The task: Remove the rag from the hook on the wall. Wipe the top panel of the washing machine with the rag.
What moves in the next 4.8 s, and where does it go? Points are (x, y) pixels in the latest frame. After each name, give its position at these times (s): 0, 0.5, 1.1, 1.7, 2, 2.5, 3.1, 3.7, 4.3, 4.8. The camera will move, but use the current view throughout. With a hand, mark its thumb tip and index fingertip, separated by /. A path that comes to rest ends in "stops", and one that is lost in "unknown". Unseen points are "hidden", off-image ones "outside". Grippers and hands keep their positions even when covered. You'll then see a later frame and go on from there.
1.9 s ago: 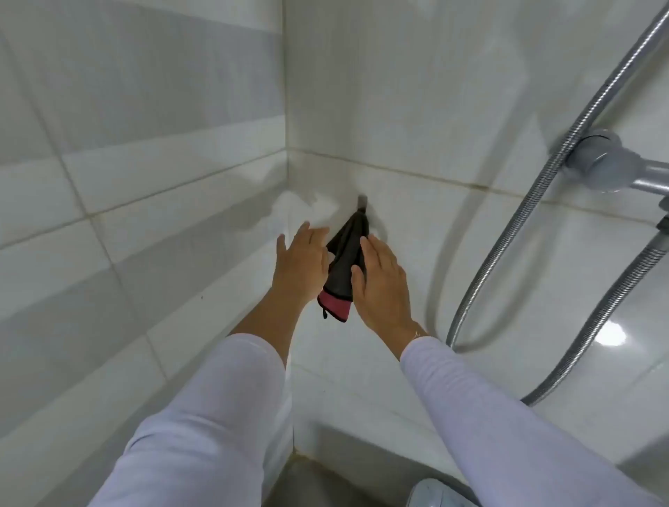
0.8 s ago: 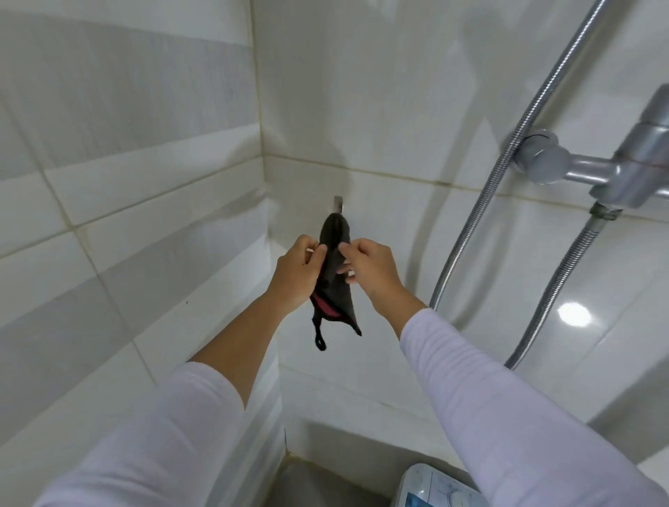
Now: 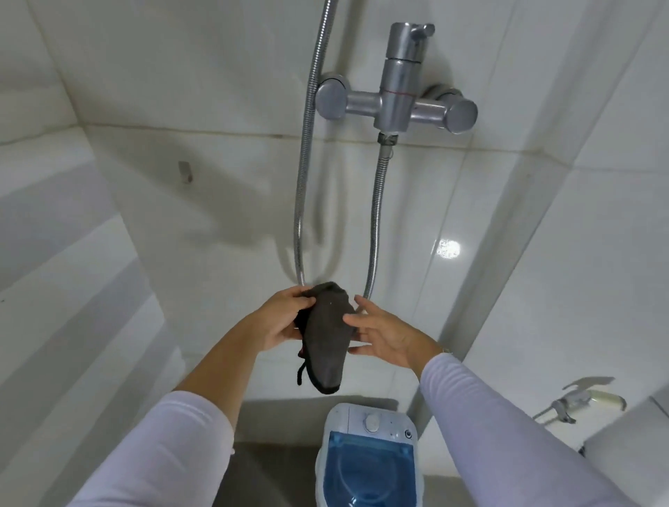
dark gray and red rag: (326, 335) (396, 421) (385, 407) (410, 435) (416, 433) (404, 413) (399, 428) (410, 423) (407, 421) (412, 433)
left hand: (314, 300)/(324, 292) (396, 420)/(390, 400) (377, 398)/(374, 396) (388, 415)/(406, 422) (383, 436)/(385, 442) (369, 451)/(367, 448) (370, 450)/(368, 449) (388, 461)/(367, 445) (384, 467)/(370, 433) (385, 467)/(369, 433)
right hand: (339, 321)/(351, 297) (401, 417)/(395, 398) (386, 410)/(394, 409) (402, 423)/(403, 414) (411, 430)/(417, 421) (412, 420)/(404, 409) (408, 429)/(395, 418) (416, 430)/(408, 416) (415, 427)/(406, 414) (417, 438)/(412, 427)

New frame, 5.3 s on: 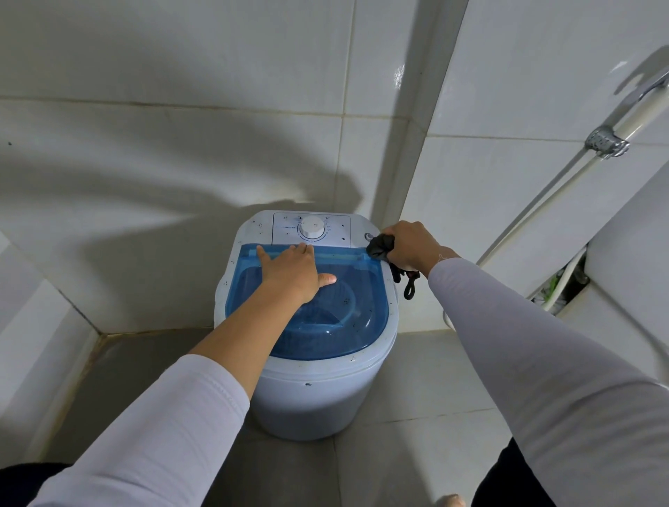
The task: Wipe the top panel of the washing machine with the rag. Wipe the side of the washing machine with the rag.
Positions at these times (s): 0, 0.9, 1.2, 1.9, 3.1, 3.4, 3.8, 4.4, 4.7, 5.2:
dark gray and red rag: (382, 249) (363, 237) (370, 246) (397, 301) (389, 332) (366, 355) (328, 367) (345, 331) (327, 304) (295, 345)
left hand: (335, 273)/(308, 241) (328, 270)/(298, 222) (328, 269)/(292, 223) (330, 272)/(293, 225) (319, 330)/(284, 254) (318, 328)/(285, 252) (320, 330)/(283, 251) (294, 331)/(219, 269) (317, 373)/(205, 352) (319, 368)/(216, 352)
right hand: (387, 252)/(381, 247) (373, 239)/(355, 230) (380, 247)/(362, 238) (402, 304)/(387, 293) (398, 341)/(390, 330) (379, 365)/(374, 364) (334, 373)/(332, 367) (348, 337)/(324, 322) (348, 298)/(305, 302) (302, 320)/(276, 353)

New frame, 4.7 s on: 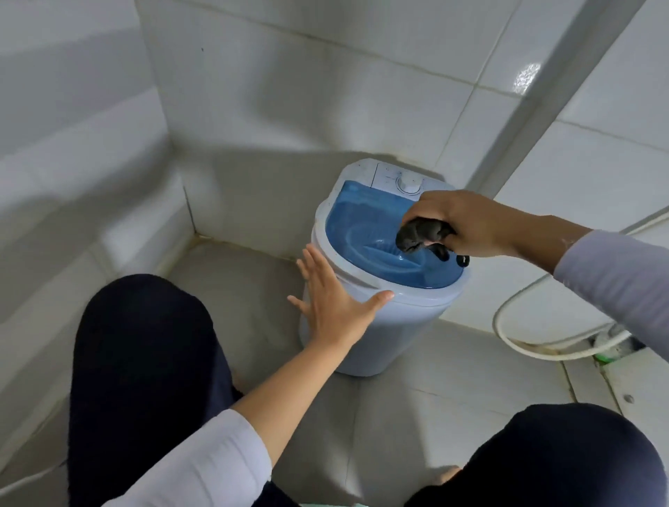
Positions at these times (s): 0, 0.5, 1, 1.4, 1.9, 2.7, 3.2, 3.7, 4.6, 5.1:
dark gray and red rag: (422, 234) (385, 260) (353, 264) (326, 238) (326, 223) (334, 181) (339, 183) (344, 179) (353, 174) (359, 156)
left hand: (393, 290)/(308, 245) (393, 290)/(312, 252) (394, 291)/(312, 256) (392, 290)/(313, 255) (338, 241)/(278, 213) (340, 242)/(286, 206) (334, 196)/(295, 161) (337, 201)/(300, 164) (345, 188)/(313, 156) (344, 189)/(314, 154)
right hand: (443, 235)/(404, 227) (397, 242)/(367, 261) (373, 254)/(344, 258) (347, 231)/(325, 232) (340, 211)/(310, 220) (351, 175)/(326, 173) (354, 179)/(328, 176) (359, 172)/(337, 170) (360, 173)/(343, 165) (367, 153)/(363, 150)

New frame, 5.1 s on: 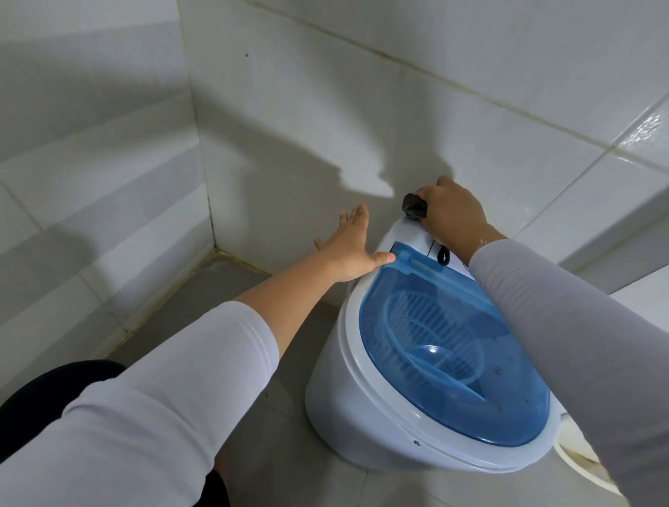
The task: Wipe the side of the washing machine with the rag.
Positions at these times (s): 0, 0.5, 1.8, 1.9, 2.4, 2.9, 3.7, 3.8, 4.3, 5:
dark gray and red rag: (416, 208) (464, 191) (452, 235) (484, 211) (475, 232) (506, 247) (508, 289) (526, 264) (486, 242) (516, 233)
left hand: (391, 254)/(359, 201) (392, 254)/(368, 199) (396, 250)/(378, 198) (408, 242)/(389, 188) (441, 253)/(415, 198) (440, 253)/(414, 197) (439, 254)/(412, 196) (439, 254)/(412, 196) (437, 253)/(411, 198) (444, 250)/(405, 198)
right hand: (428, 207)/(423, 201) (468, 196)/(462, 176) (469, 242)/(443, 220) (504, 220)/(473, 194) (502, 231)/(462, 223) (520, 253)/(496, 233) (519, 294)/(496, 270) (529, 272)/(513, 247) (501, 244)/(476, 233) (527, 236)/(498, 212)

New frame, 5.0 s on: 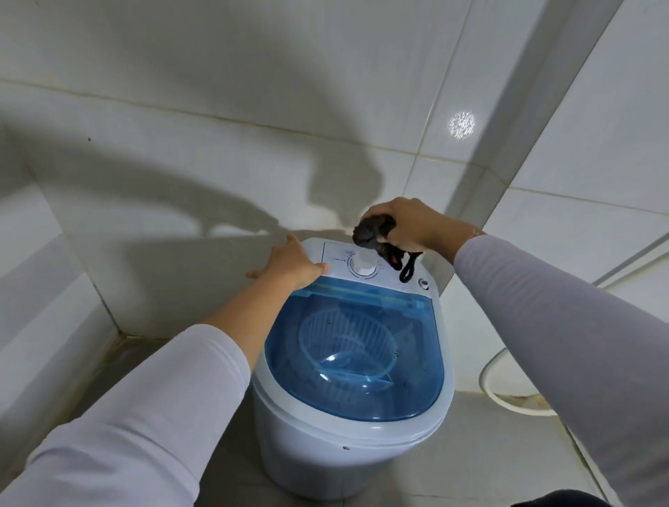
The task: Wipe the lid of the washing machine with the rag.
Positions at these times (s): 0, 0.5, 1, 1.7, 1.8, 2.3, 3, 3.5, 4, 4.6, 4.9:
dark gray and red rag: (376, 234) (283, 251) (279, 276) (320, 281) (331, 283) (393, 295) (458, 313) (308, 266) (275, 295) (331, 299) (366, 302)
left hand: (331, 265)/(287, 230) (293, 321)/(253, 281) (292, 333)/(263, 293) (293, 335)/(266, 299) (293, 335)/(266, 300) (292, 335)/(268, 304) (291, 334)/(270, 308) (291, 352)/(265, 317) (295, 359)/(265, 325) (291, 357)/(264, 322) (291, 357)/(270, 329)
right hand: (384, 234)/(359, 222) (311, 242)/(268, 249) (259, 292)/(270, 283) (318, 289)/(309, 282) (328, 291)/(320, 283) (388, 304)/(380, 295) (446, 317)/(441, 311) (305, 277)/(291, 258) (271, 303)/(265, 296) (329, 307)/(320, 303) (363, 308)/(354, 304)

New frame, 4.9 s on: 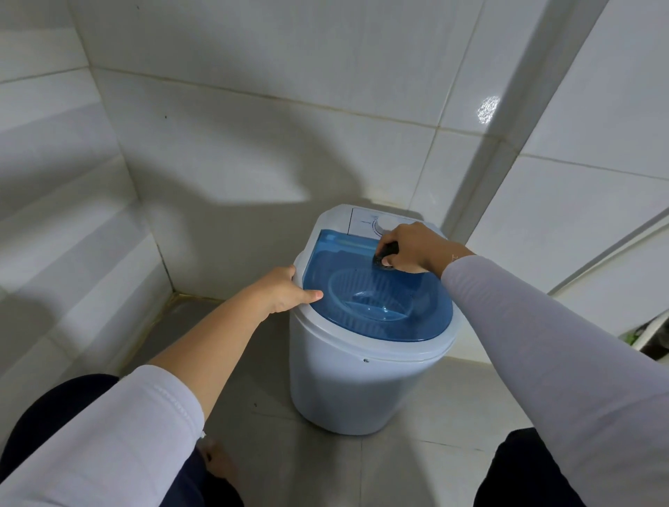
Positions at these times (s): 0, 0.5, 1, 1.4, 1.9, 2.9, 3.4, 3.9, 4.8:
dark gray and red rag: (387, 252) (432, 265) (472, 285) (349, 224) (298, 258) (378, 271) (425, 280) (463, 285) (289, 277)
left hand: (322, 293)/(305, 276) (323, 292)/(303, 273) (322, 293)/(303, 273) (322, 300)/(312, 278) (322, 300)/(309, 278) (323, 301)/(311, 281) (323, 302)/(307, 281) (324, 302)/(309, 284) (324, 304)/(312, 290)
right hand: (384, 256)/(377, 254) (429, 272)/(419, 267) (471, 284)/(460, 283) (351, 229)/(340, 209) (289, 256)/(286, 246) (386, 277)/(363, 262) (433, 291)/(411, 275) (472, 289)/(449, 276) (289, 270)/(273, 256)

